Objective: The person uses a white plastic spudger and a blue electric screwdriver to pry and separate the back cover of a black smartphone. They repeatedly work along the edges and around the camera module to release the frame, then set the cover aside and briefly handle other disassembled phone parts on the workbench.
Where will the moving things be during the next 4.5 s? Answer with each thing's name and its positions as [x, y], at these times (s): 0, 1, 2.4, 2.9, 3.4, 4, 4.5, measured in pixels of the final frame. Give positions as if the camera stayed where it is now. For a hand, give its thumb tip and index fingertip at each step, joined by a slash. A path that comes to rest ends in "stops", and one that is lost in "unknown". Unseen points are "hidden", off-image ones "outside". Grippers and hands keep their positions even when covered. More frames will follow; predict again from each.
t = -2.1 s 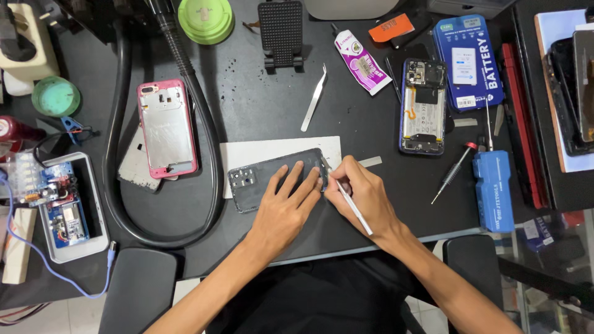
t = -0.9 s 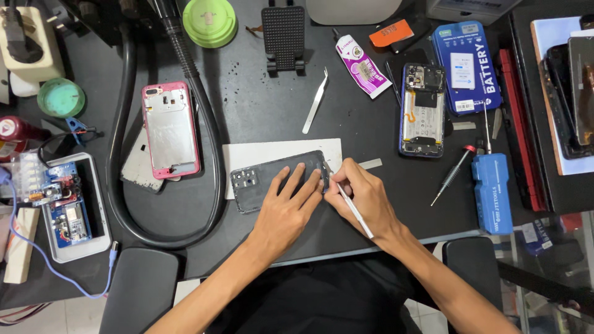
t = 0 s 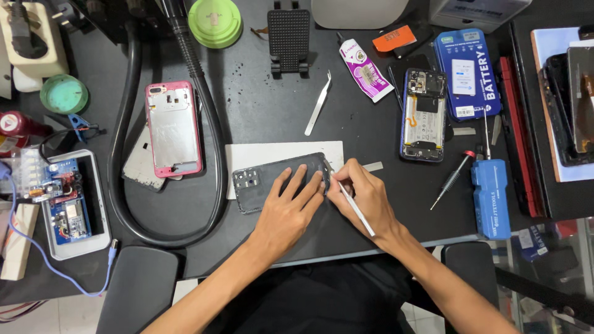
black phone back cover: [281, 183] [279, 183] [281, 157] stops
white-silver pry knife (spudger): [352, 202] [352, 196] [355, 212] [358, 212] stops
left hand: [305, 207]/[320, 187] [303, 208]/[319, 188] [297, 217]/[318, 189] [300, 214]/[316, 191] [303, 219]/[314, 195] [310, 206]/[320, 183] [310, 206]/[320, 185]
right hand: [331, 183]/[341, 180] [329, 180]/[340, 177] [336, 195]/[343, 190] stops

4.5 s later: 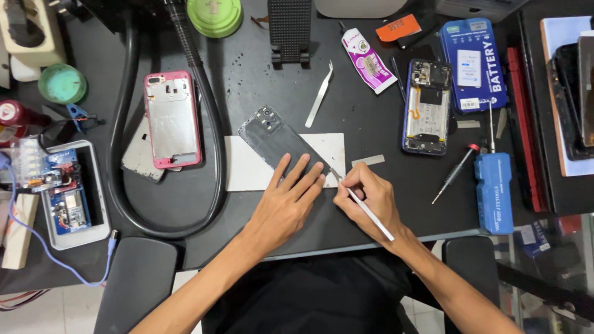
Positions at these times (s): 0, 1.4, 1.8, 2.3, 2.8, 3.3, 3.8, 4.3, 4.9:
black phone back cover: [283, 149] [294, 157] [309, 148] [352, 143] [381, 155] [303, 164] [291, 161] stops
white-silver pry knife (spudger): [362, 204] [352, 180] stops
blue electric screwdriver: [495, 192] [495, 192] [495, 192] [495, 192] [488, 189] [479, 176] [403, 185] stops
left hand: [311, 200]/[321, 178] [315, 203]/[322, 189] [330, 206]/[310, 173] [368, 149]/[364, 128] [400, 156]/[395, 130] [317, 156]/[319, 139] [302, 154]/[307, 144] [306, 158]/[309, 150] [305, 159]/[310, 149]
right hand: [338, 189]/[349, 186] [358, 173]/[357, 160] [351, 185]/[345, 179] [394, 185]/[383, 181] [493, 178]/[531, 161] [461, 172]/[498, 143] [370, 190]/[383, 155] [374, 194]/[382, 161] [373, 195]/[383, 161]

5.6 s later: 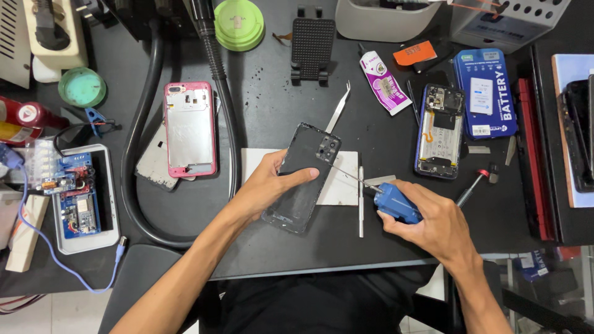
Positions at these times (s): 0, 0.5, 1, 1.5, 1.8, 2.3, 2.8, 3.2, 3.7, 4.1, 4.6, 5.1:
blue electric screwdriver: [405, 207] [402, 208] [401, 206] [398, 209] [398, 209] [399, 209] [399, 213] [398, 214] [398, 213] [398, 216] [397, 214] [396, 222]
left hand: [316, 173]/[320, 161] [316, 171]/[319, 161] [316, 168]/[321, 159] [315, 167]/[319, 157] [314, 168]/[319, 157] [312, 168]/[318, 156] [314, 168]/[318, 158] [313, 167]/[318, 155] [313, 165]/[318, 153] [312, 163]/[317, 153] [313, 162]/[318, 149] [310, 156]/[315, 144]
right hand: [382, 216]/[393, 181] [382, 217]/[393, 184] [381, 215]/[393, 182] [378, 221]/[388, 188] [377, 223]/[387, 188] [377, 221]/[389, 189] [379, 225]/[387, 193] [379, 226]/[385, 194] [377, 227]/[385, 195] [378, 230]/[381, 196] [377, 228]/[383, 194] [378, 234]/[378, 201]

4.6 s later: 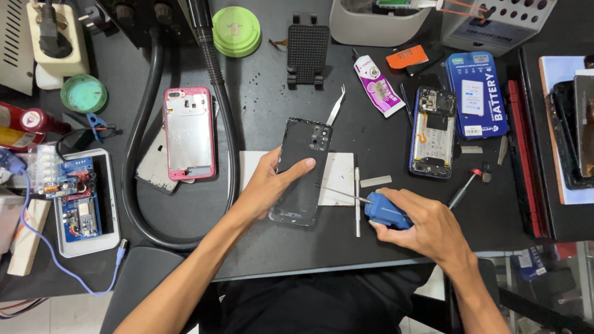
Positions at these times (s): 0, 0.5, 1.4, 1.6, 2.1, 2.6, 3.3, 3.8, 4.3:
blue electric screwdriver: [395, 213] [394, 221] [396, 222] [397, 224] [396, 225] stops
left hand: [311, 162]/[315, 150] [308, 156]/[313, 144] [307, 156]/[312, 144] [307, 155]/[312, 145] [308, 153]/[312, 142] [304, 153]/[308, 143] stops
right hand: [375, 227]/[381, 194] [376, 233]/[376, 200] [378, 234]/[378, 201] [379, 235]/[377, 204] [377, 236]/[377, 204] [375, 238]/[375, 206] [375, 241]/[376, 209] stops

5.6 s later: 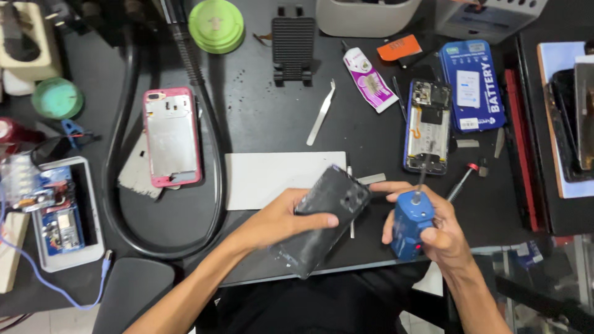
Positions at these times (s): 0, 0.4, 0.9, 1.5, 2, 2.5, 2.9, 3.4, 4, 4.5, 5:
black phone back cover: [321, 221] [306, 216] [295, 197] [281, 196] [275, 204] stops
white-silver pry knife (spudger): [352, 227] [352, 227] [352, 227] [355, 194] [372, 212] [347, 234] [344, 230] [351, 234] stops
blue electric screwdriver: [411, 225] [409, 205] [408, 195] [415, 204] stops
left hand: [334, 222]/[340, 215] [315, 217]/[311, 177] [294, 198]/[279, 175] [285, 220]/[311, 187] [301, 220]/[306, 195] [301, 217]/[310, 188] stops
right hand: [427, 232]/[391, 199] [390, 205]/[410, 178] [390, 198]/[418, 169] [365, 224]/[376, 203] [363, 200]/[367, 191] [336, 216]/[345, 211] [328, 214]/[339, 210] stops

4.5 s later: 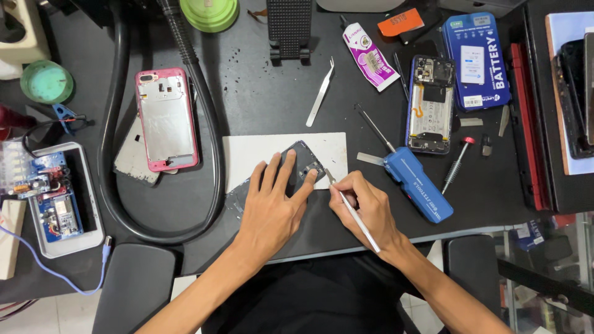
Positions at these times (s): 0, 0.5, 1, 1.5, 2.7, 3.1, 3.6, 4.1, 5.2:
white-silver pry knife (spudger): [353, 211] [353, 211] [357, 215] [352, 215] [356, 215] [356, 213] [353, 210] [355, 215] [367, 197]
left hand: [302, 200]/[312, 171] [301, 199]/[312, 171] [293, 207]/[314, 179] [296, 203]/[315, 174] [296, 201]/[316, 173] [295, 199]/[315, 173] [294, 198]/[315, 172] [297, 202]/[316, 177] [314, 192]/[313, 164]
right hand: [331, 193]/[340, 189] [330, 194]/[339, 189] [337, 200]/[346, 192] [333, 201]/[342, 197] [334, 200]/[345, 196] [334, 196]/[344, 193] [334, 195]/[338, 191] [335, 199]/[343, 194] [353, 184]/[358, 178]

